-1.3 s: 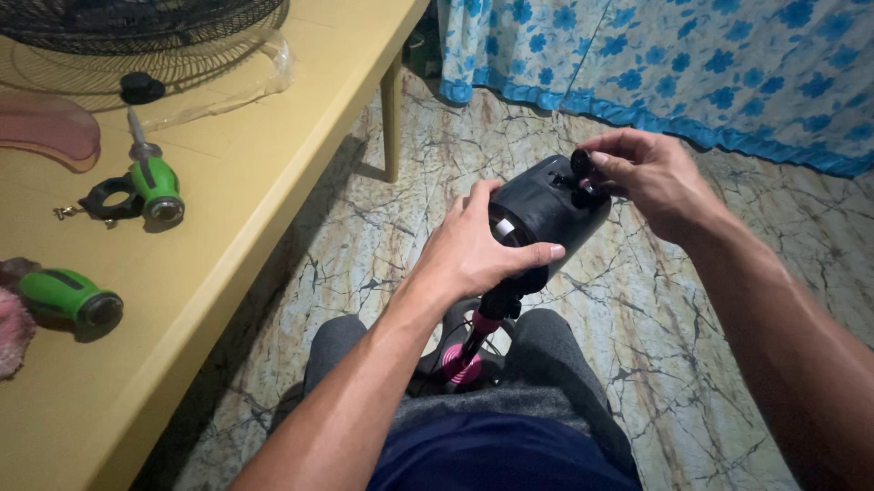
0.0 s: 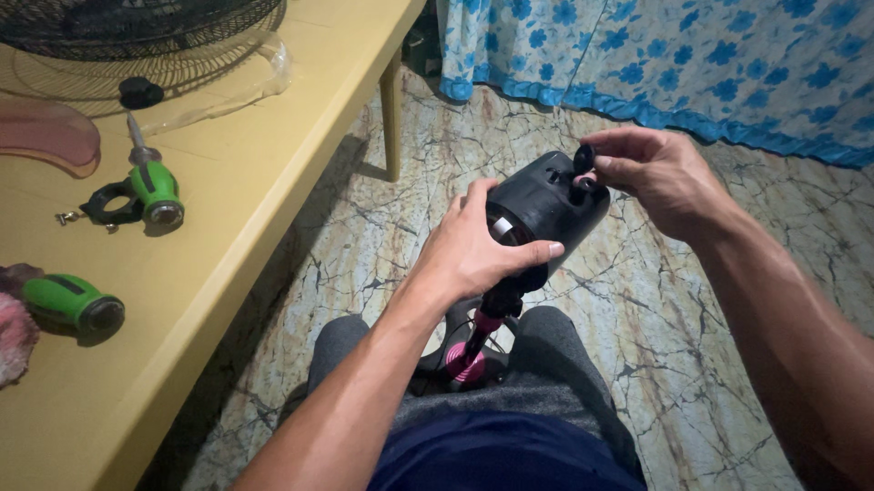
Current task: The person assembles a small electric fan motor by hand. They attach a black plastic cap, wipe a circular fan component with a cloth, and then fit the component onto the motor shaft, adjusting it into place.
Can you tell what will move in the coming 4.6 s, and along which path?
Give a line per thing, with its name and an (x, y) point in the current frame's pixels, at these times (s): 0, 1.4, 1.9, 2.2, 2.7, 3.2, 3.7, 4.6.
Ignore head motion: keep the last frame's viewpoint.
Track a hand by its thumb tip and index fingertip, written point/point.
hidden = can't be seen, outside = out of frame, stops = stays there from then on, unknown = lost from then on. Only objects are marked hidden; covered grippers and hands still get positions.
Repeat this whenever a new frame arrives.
small black knob cap: (583, 158) (599, 157) (598, 157) (598, 155) (597, 153) (589, 154) (585, 152) (564, 162)
right hand: (603, 163)/(588, 146) (617, 161)/(599, 143) (616, 161)/(599, 144) (620, 146)/(598, 144) (618, 138)/(599, 143) (611, 152)/(597, 140) (603, 151)/(593, 141) (578, 176)/(567, 148)

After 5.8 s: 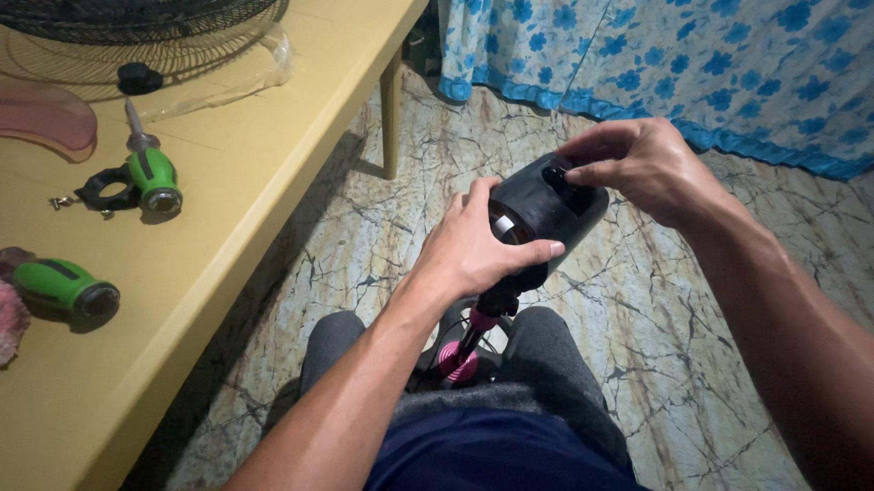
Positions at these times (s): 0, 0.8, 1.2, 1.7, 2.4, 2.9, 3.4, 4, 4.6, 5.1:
left hand: (557, 254)/(491, 180) (555, 255)/(494, 178) (556, 255)/(494, 178) (560, 251)/(495, 174) (561, 254)/(499, 179) (559, 254)/(497, 182) (561, 252)/(495, 176) (501, 256)/(454, 201) (481, 245)/(475, 251) (485, 249)/(477, 257)
right hand: (576, 179)/(564, 156) (564, 176)/(558, 164) (557, 180)/(560, 162) (566, 175)/(563, 150) (561, 175)/(573, 166) (563, 175)/(565, 167) (559, 164)/(583, 177) (593, 165)/(610, 164) (577, 161)/(583, 170) (561, 174)/(584, 157)

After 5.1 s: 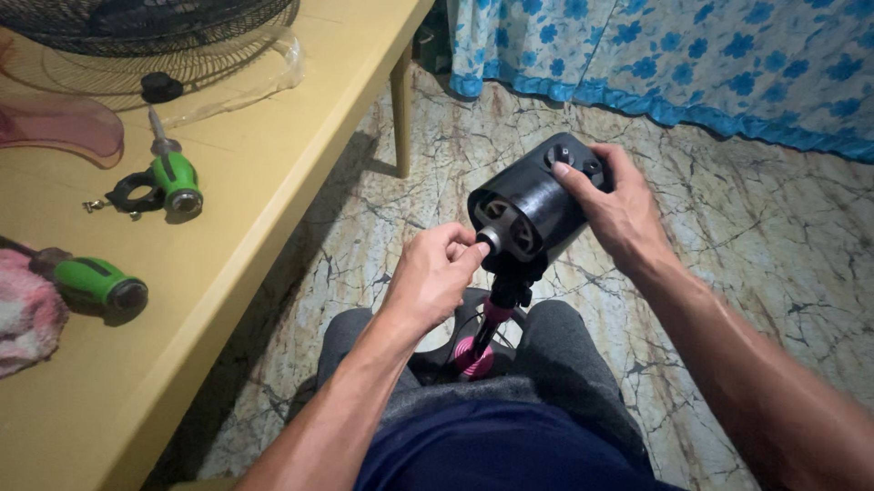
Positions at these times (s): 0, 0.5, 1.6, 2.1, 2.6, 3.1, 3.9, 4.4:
small black knob cap: (560, 155) (558, 159) (553, 155) (543, 155) (534, 158) (538, 155) (540, 152) (560, 149)
left hand: (485, 247)/(478, 256) (483, 237)/(465, 204) (495, 243)/(487, 225) (494, 243)/(492, 221) (495, 245)/(494, 228) (495, 242)/(497, 217) (517, 226)/(510, 227) (512, 224)/(502, 211)
right hand: (560, 170)/(584, 153) (559, 173)/(587, 157) (558, 167)/(571, 164) (550, 171)/(569, 158) (539, 172)/(563, 153) (544, 168)/(565, 152) (549, 164)/(565, 153) (578, 155)/(574, 163)

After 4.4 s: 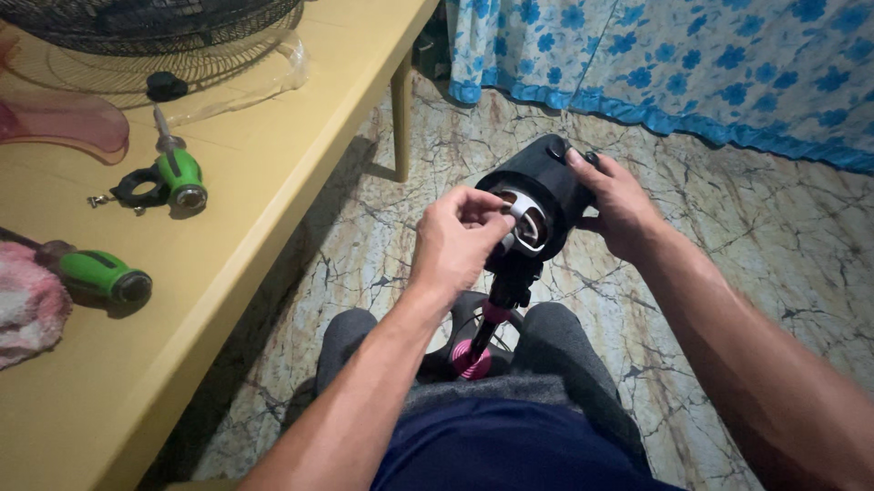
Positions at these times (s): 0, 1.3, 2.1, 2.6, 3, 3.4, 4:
small black knob cap: (557, 147) (558, 147) (542, 150) (542, 147) (540, 145) (516, 137) (502, 137)
black fan motor head on stand: (537, 196) (535, 198) (524, 193) (524, 193) (523, 192) (512, 184) (505, 184)
left hand: (510, 220)/(500, 207) (490, 230)/(494, 238) (501, 232)/(503, 239) (499, 229)/(504, 240) (495, 225)/(500, 241) (508, 231)/(502, 235) (486, 233)/(497, 245)
right hand: (575, 154)/(571, 162) (575, 154)/(569, 156) (558, 175)/(564, 145) (562, 163)/(559, 172) (575, 192)/(543, 200) (569, 175)/(518, 206) (557, 169)/(515, 200)

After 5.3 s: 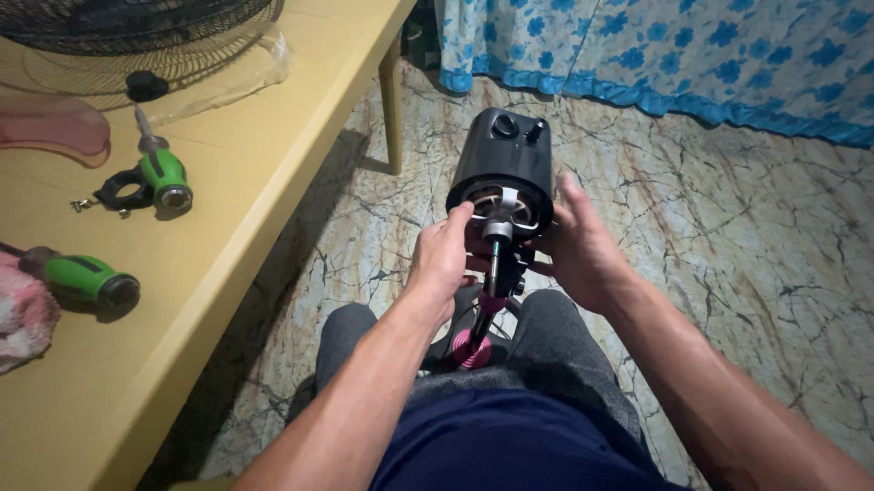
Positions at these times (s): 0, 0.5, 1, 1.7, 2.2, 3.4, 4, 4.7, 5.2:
small black knob cap: (505, 125) (484, 125) (489, 122) (484, 120) (486, 119) (496, 131) (489, 131) stops
left hand: (467, 203)/(491, 232) (463, 210)/(477, 235) (466, 201)/(447, 175) (501, 198)/(485, 164) (508, 227)/(508, 176) (479, 219)/(477, 176) (470, 215)/(453, 154) stops
right hand: (572, 178)/(516, 200) (546, 187)/(524, 188) (556, 176)/(524, 197) (555, 174)/(528, 201) (553, 173)/(526, 199) (543, 177)/(529, 172) (508, 222)/(542, 160) stops

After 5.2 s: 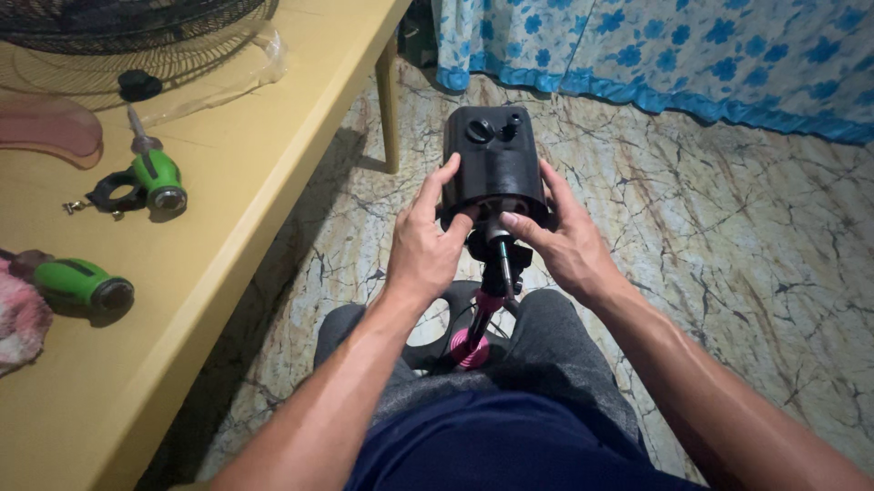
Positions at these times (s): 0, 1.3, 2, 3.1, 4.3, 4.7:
small black knob cap: (479, 131) (477, 130) (508, 131) (508, 131) hidden hidden
left hand: (469, 213)/(455, 154) (462, 224)/(436, 181) (352, 203)/(354, 224) (19, 218)/outside outside outside
right hand: (507, 221)/(538, 159) (506, 218)/(550, 159) (482, 181)/(492, 173) (204, 216)/(204, 201) (55, 253)/(71, 217) (57, 212)/(81, 189)

